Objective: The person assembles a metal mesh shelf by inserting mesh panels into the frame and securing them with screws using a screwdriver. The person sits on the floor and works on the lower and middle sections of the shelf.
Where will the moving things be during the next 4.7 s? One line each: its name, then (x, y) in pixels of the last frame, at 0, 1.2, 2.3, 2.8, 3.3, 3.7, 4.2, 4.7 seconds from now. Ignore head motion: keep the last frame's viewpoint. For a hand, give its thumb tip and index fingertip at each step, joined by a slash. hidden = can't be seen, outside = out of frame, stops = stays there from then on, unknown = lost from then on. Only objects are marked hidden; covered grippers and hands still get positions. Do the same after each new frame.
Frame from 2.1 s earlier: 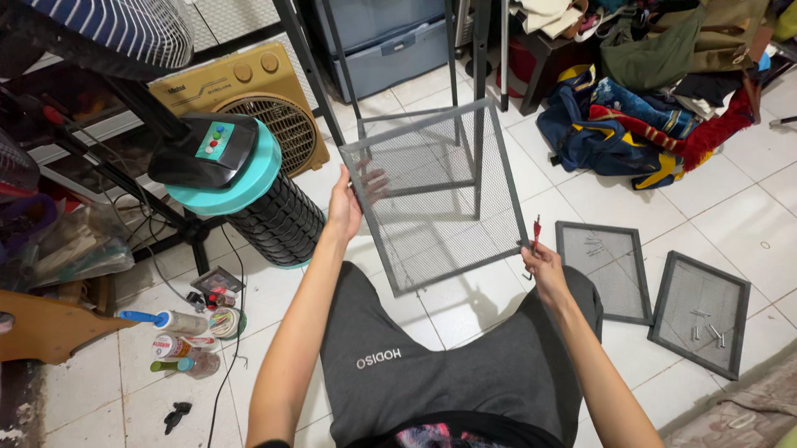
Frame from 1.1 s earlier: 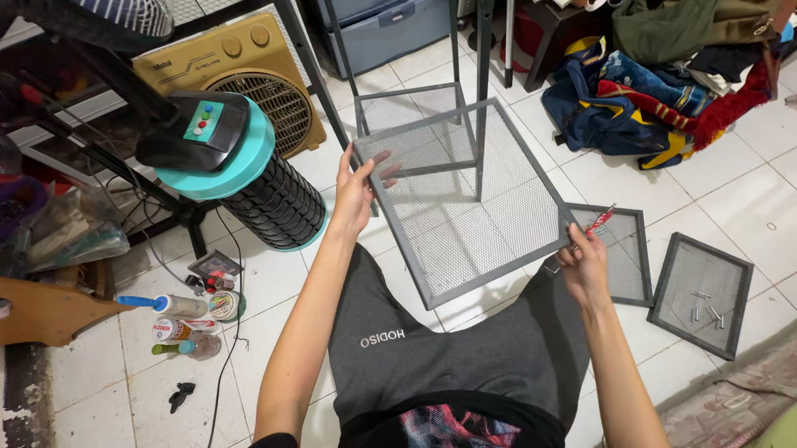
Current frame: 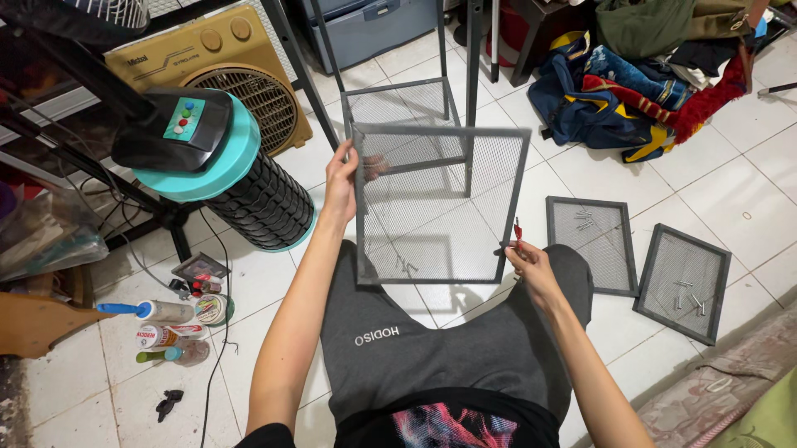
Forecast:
grey metal mesh shelf panel: (438, 204) (451, 195) (422, 201) (417, 175) (548, 174) outside outside outside
hex key screwdriver with red tag: (518, 239) (507, 267) (504, 200) (496, 216) (669, 187) outside outside outside
left hand: (353, 148)/(361, 136) (393, 227)/(393, 219) (435, 213)/(425, 203) (405, 246)/(396, 236) (298, 193)/(311, 191) (329, 149)/(338, 144) (385, 41)/(377, 29) (281, 26)/(256, 4)
right hand: (506, 251)/(505, 249) (486, 260)/(494, 262) (502, 200)/(486, 209) (469, 218)/(469, 203) (619, 188)/(624, 168) (737, 21)/outside outside outside

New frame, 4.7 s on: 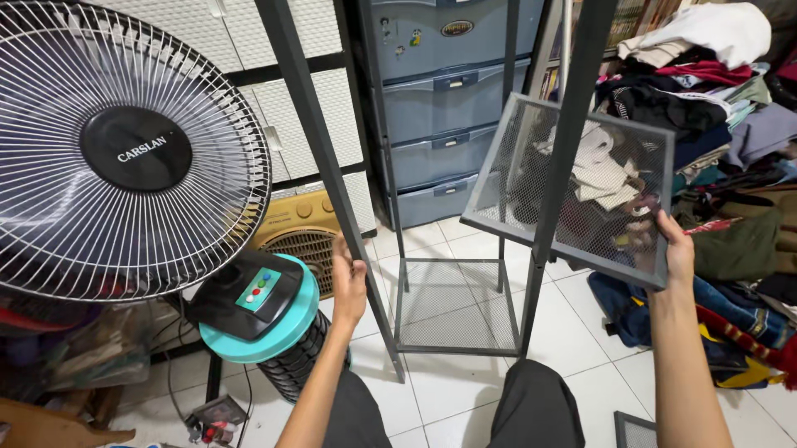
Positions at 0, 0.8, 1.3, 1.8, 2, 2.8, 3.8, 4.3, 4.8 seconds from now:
grey metal mesh shelf panel: (578, 187) (452, 196) (449, 189) (457, 189) (453, 189) (440, 191) (451, 239) (443, 244) (444, 237)
hex key screwdriver with red tag: (697, 229) hidden hidden (558, 184) (546, 179) (477, 374) (448, 327) stops
left hand: (359, 260)/(344, 226) (376, 226)/(386, 219) (363, 209)/(383, 212) (369, 226)/(377, 223) (372, 226)/(375, 230) (360, 230)/(364, 231) (367, 246)/(373, 243) (361, 246)/(369, 247) (356, 247)/(369, 243)
right hand: (664, 213)/(649, 207) (531, 190)/(519, 192) (523, 187)/(513, 191) (527, 186)/(517, 200) (533, 185)/(515, 197) (486, 389)/(470, 374) (455, 329)/(450, 322) outside outside

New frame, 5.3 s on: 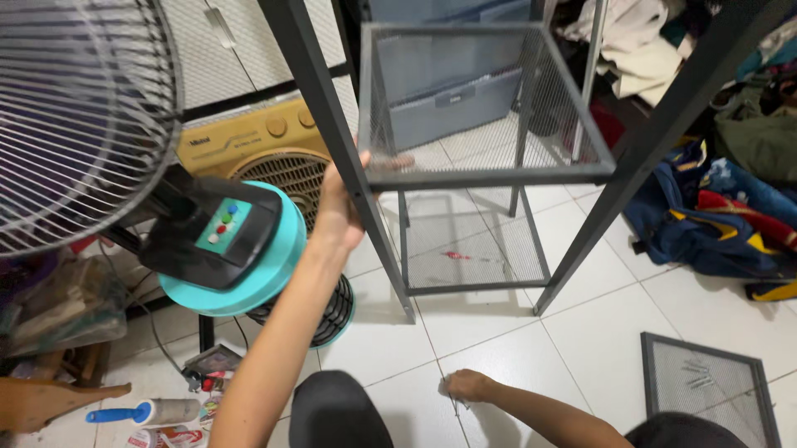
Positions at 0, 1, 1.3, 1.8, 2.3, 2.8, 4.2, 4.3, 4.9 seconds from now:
grey metal mesh shelf panel: (473, 100) (463, 92) (471, 88) (457, 94) (439, 94) (432, 93) (439, 97) (442, 98) (432, 88)
silver screw: (445, 387) hidden hidden hidden (358, 222) (356, 221) (361, 215) stops
left hand: (362, 157)/(360, 135) (362, 186)/(372, 161) (357, 168)/(378, 144) (365, 166)/(374, 130) (358, 157)/(371, 120) (354, 158)/(370, 128) (357, 166)/(370, 133) (360, 165)/(370, 133) (348, 158)/(363, 129)
right hand: (453, 392)/(451, 391) (549, 175)/(556, 166) (559, 175)/(556, 159) (430, 234)/(428, 224) (362, 241)/(367, 234) (359, 231)/(361, 224) (356, 218)/(366, 219) (360, 214)/(368, 222) (354, 220)/(367, 236)

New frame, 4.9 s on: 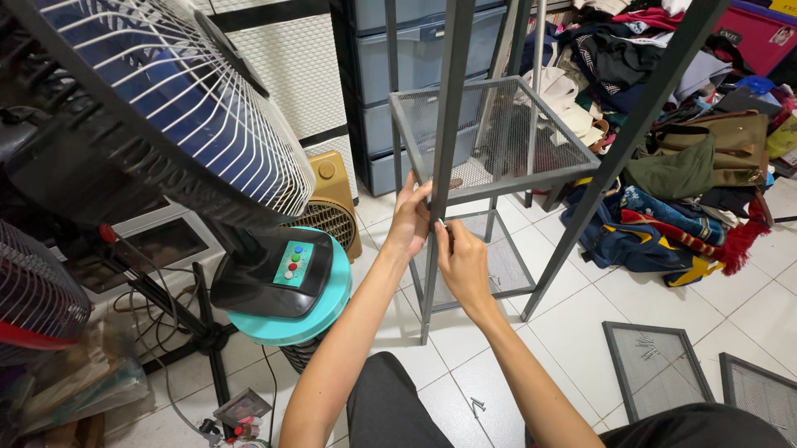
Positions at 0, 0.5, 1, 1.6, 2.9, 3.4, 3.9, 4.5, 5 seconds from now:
grey metal mesh shelf panel: (488, 137) (482, 140) (472, 141) (482, 133) (484, 140) stops
left hand: (430, 184)/(432, 164) (420, 183)/(424, 164) (418, 185)/(415, 161) (434, 176)/(432, 155) (432, 182)/(432, 163) stops
right hand: (439, 226)/(446, 238) (443, 230)/(445, 226) (438, 222)/(448, 231) (437, 218)/(449, 233) (437, 216)/(455, 227) (441, 227)/(445, 223) (435, 223)/(446, 231) (440, 221)/(444, 218) (438, 218)/(448, 217)

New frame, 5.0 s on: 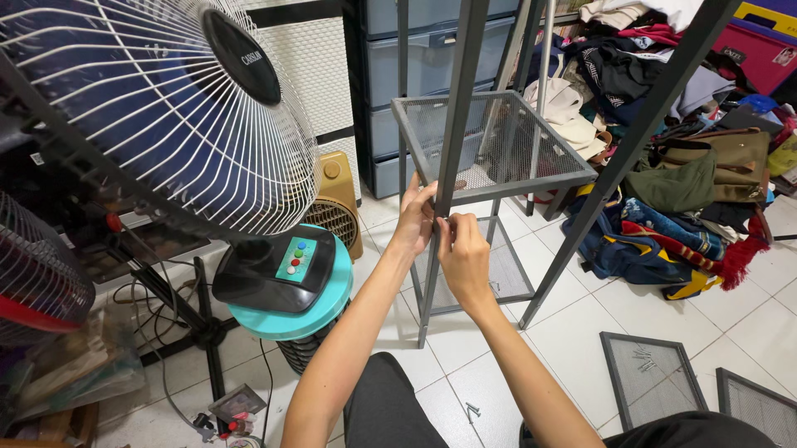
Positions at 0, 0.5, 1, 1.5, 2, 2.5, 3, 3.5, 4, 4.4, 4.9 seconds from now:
right hand: (440, 220)/(450, 220) (439, 220)/(450, 229) (439, 223)/(448, 231) (435, 225)/(447, 229) (531, 200)/(523, 212) (597, 164)/(620, 163) (589, 170)/(587, 163) (585, 180)/(591, 168) (602, 201)/(654, 202) (430, 233)/(441, 232) (438, 223)/(445, 230)

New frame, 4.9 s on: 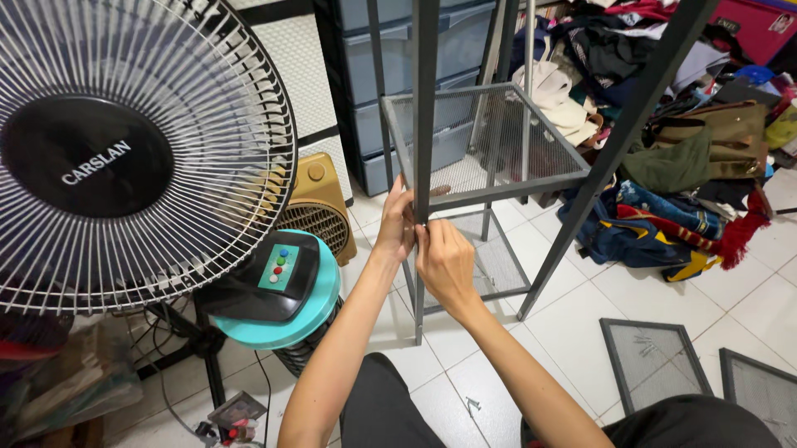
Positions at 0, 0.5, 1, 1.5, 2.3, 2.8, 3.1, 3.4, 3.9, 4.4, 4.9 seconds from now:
grey metal mesh shelf panel: (478, 143) (492, 168) (488, 155) (485, 141) (481, 144) (480, 145) (481, 145) (482, 142) stops
hex key screwdriver with red tag: (468, 280) (468, 280) (468, 280) (468, 273) (438, 307) (436, 293) (438, 291) (438, 290) (444, 283) (448, 277) (454, 280)
right hand: (420, 226)/(428, 232) (525, 292)/(521, 300) (492, 296)/(490, 279) (477, 288)/(475, 284) (446, 315)/(437, 297) (442, 295)/(433, 272) (448, 287)/(435, 267) (446, 279)/(432, 267) (430, 273)/(438, 274) (444, 276)/(440, 275) (441, 286)/(437, 282)

